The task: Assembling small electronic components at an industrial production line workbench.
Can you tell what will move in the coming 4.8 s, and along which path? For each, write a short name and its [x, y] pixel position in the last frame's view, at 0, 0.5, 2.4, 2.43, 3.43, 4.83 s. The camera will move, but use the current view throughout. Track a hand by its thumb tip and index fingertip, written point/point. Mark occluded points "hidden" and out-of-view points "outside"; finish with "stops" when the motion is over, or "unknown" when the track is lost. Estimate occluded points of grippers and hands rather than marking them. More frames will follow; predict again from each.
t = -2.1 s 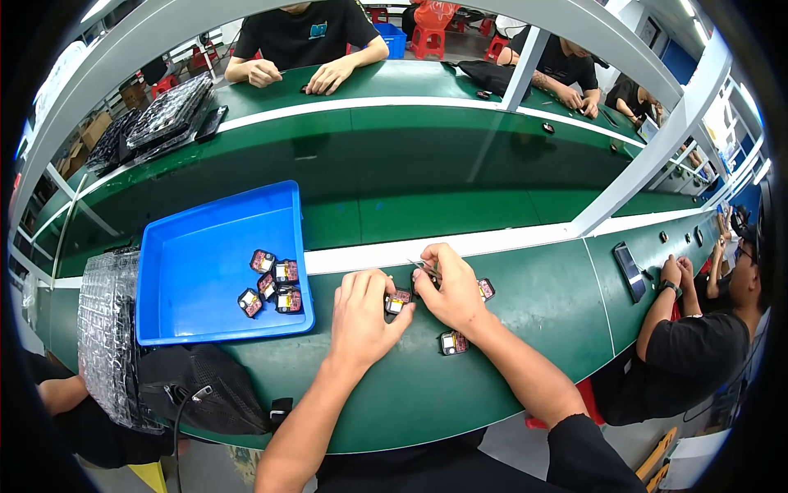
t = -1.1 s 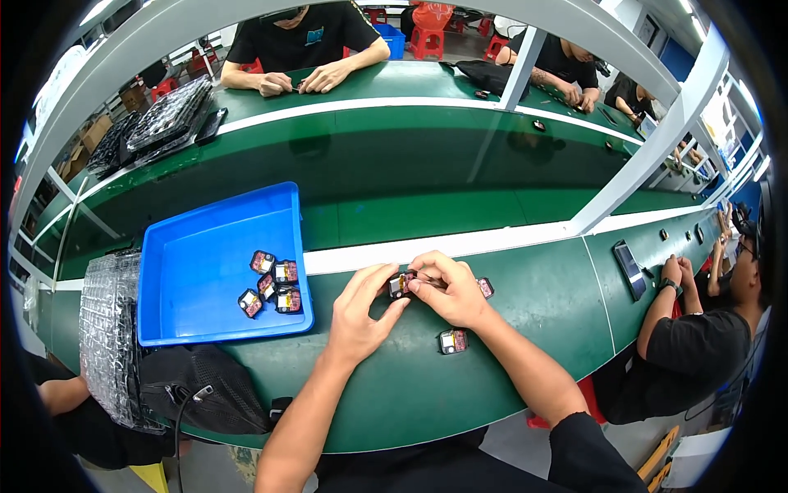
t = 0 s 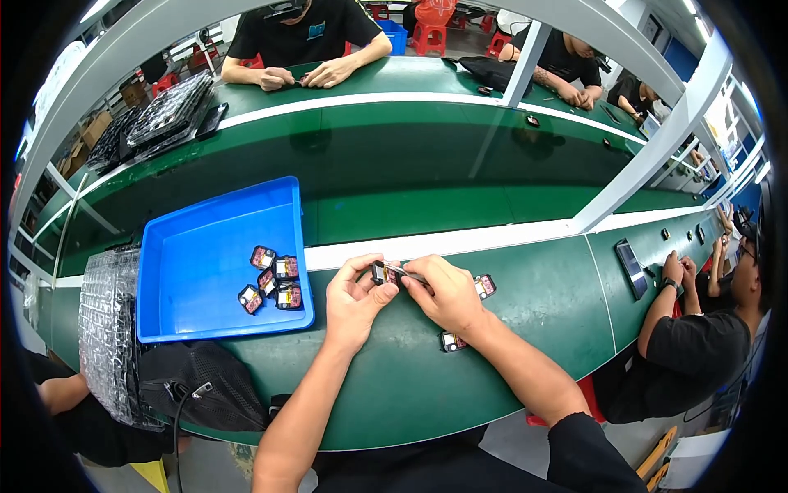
small black electronic module: [384, 274] [384, 273] [382, 272] [382, 272] [382, 272] [269, 260]
left hand: [395, 287]/[379, 255] [394, 285]/[379, 255] [378, 272]/[381, 253] [377, 272]/[381, 253] [381, 275]/[381, 254] [288, 247]/[270, 246]

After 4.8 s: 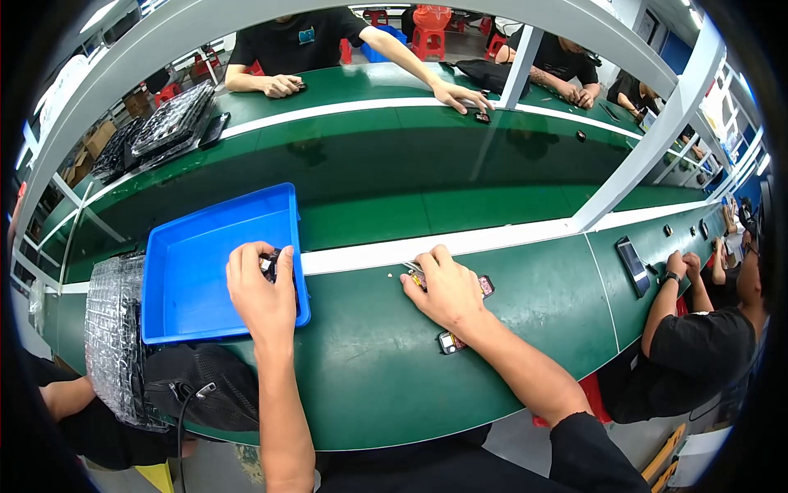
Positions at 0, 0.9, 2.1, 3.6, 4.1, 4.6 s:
metal tweezers: [414, 267] [414, 268] [404, 268] [397, 270] stops
small black electronic module: [268, 265] [284, 296] stops
small black electronic module: [417, 281] [405, 282] [389, 272] [382, 276] stops
left hand: [287, 252]/[269, 251] [403, 302]/[399, 266] [385, 280]/[382, 260] stops
right hand: [407, 277]/[422, 266] [405, 276]/[410, 266] [407, 276]/[401, 257] [408, 277]/[406, 268] stops

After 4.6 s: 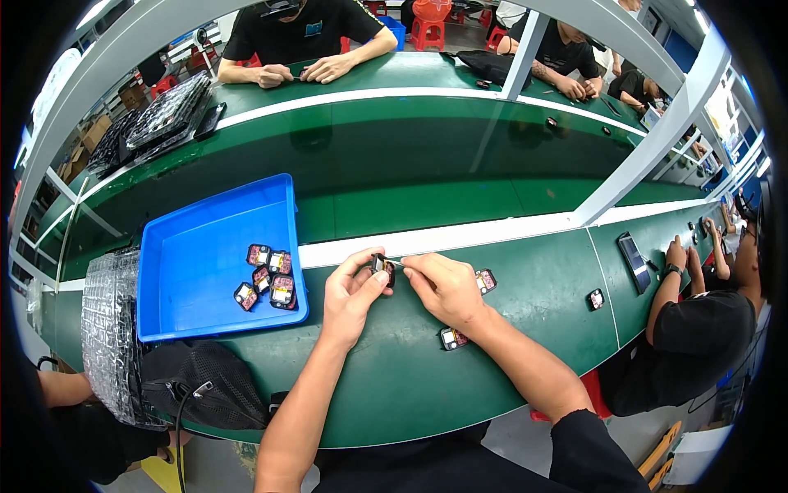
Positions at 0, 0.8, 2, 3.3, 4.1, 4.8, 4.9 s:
metal tweezers: [398, 263] [396, 264] [472, 304] [406, 275] [417, 279] [406, 263] [406, 263]
small black electronic module: [383, 270] [380, 270] [251, 253] [253, 284] stops
small black electronic module: hidden hidden [451, 302] [386, 286] [388, 274] stops
small black electronic module: [454, 338] [454, 338] [452, 337] hidden [412, 297] stops
left hand: [383, 275]/[383, 250] [374, 267]/[380, 252] [268, 254]/[241, 225] [387, 296]/[383, 259] [398, 287]/[378, 248] stops
right hand: [409, 270]/[407, 261] [408, 274]/[405, 262] [456, 325]/[468, 291] [400, 284]/[399, 269] [404, 287]/[402, 273] [411, 270]/[414, 260] [411, 270]/[415, 260]

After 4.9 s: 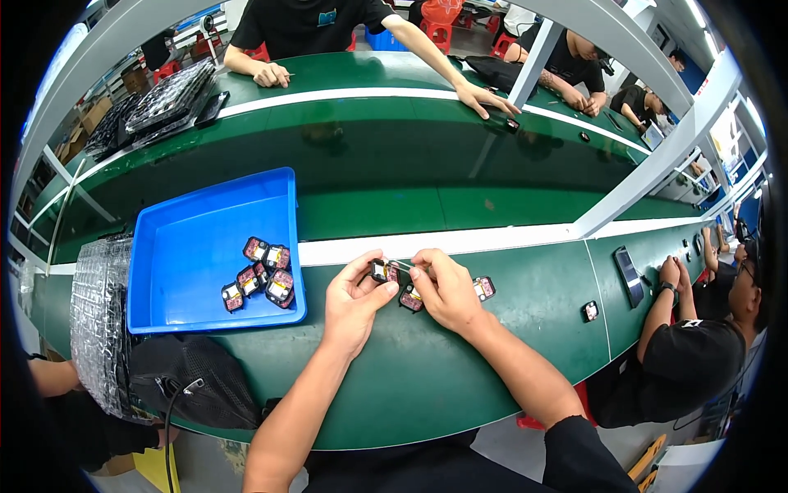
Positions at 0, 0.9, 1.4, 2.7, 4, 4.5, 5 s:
metal tweezers: [406, 266] [402, 270] [402, 269] [400, 271] [407, 272] [392, 283] [394, 282]
small black electronic module: [385, 272] [384, 272] [385, 272] [384, 272] [377, 272] [258, 258] [255, 271]
left hand: [394, 288]/[381, 253] [395, 287]/[382, 253] [394, 287]/[383, 253] [394, 288]/[384, 252] [389, 291]/[374, 250] [270, 248]/[255, 247] [326, 274]/[337, 263]
right hand: [411, 274]/[415, 264] [408, 278]/[408, 270] [408, 278]/[408, 272] [407, 278]/[408, 273] [408, 279]/[411, 271] [392, 297]/[396, 278] [395, 297]/[398, 279]

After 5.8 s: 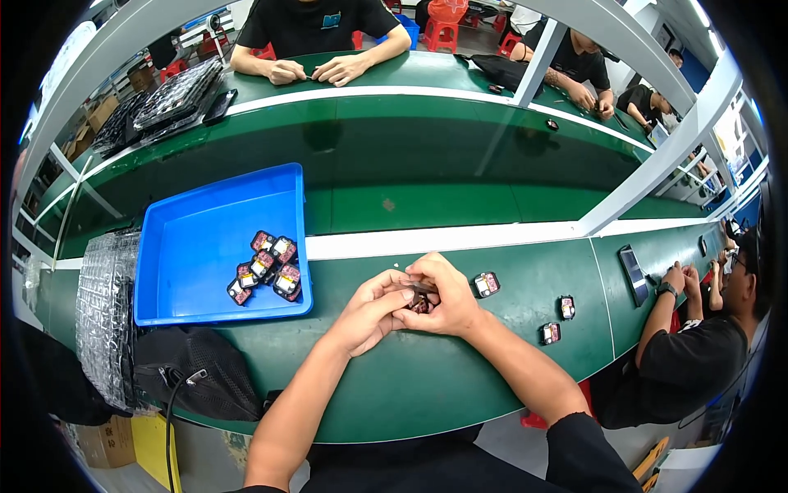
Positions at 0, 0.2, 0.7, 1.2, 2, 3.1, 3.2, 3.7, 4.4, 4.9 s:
metal tweezers: [421, 286] [415, 276] [410, 266] stops
small black electronic module: [420, 301] [404, 283] [384, 268] stops
left hand: [409, 290]/[414, 285] [389, 278]/[396, 263] [375, 266]/[379, 245] [379, 269]/[381, 247] [368, 260]/[375, 245] [371, 261]/[379, 248] stops
right hand: [399, 308]/[409, 270] [401, 293]/[413, 267] [404, 275]/[411, 265] stops

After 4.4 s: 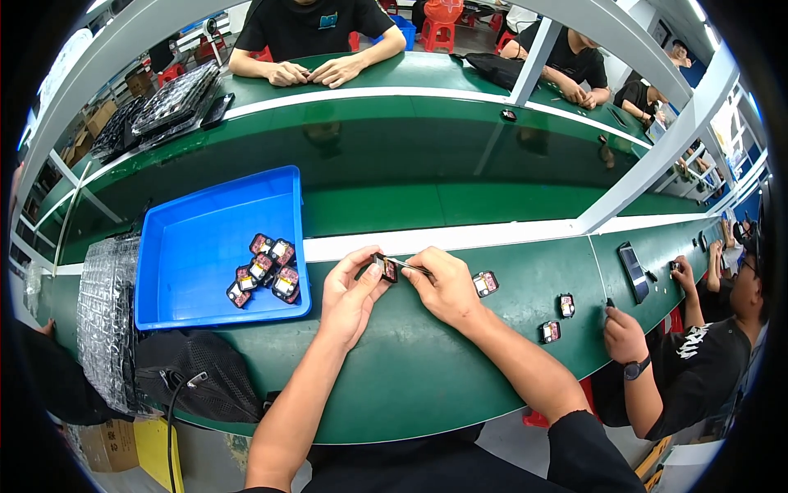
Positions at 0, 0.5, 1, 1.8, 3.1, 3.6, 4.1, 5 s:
metal tweezers: [408, 266] [404, 267] [403, 266] [424, 264] [460, 279] [409, 261] [410, 250] [395, 258]
small black electronic module: [385, 269] [386, 267] [386, 268] [383, 266] [285, 229] stops
small black electronic module: [485, 283] [485, 283] [485, 283] [485, 283] [455, 283] [399, 267] [390, 264] [384, 263]
left hand: [375, 266]/[378, 249] [373, 265]/[378, 250] [375, 266]/[377, 250] [379, 272]/[372, 250] [330, 270]/[339, 257] [387, 266]/[386, 247] [376, 259]/[381, 244] [370, 257]/[376, 246]
right hand: [407, 270]/[412, 266] [406, 271]/[411, 268] [407, 271]/[413, 267] [413, 263]/[421, 258] [451, 299]/[466, 275] [396, 283]/[406, 255] [411, 261]/[411, 243] [408, 266]/[407, 256]

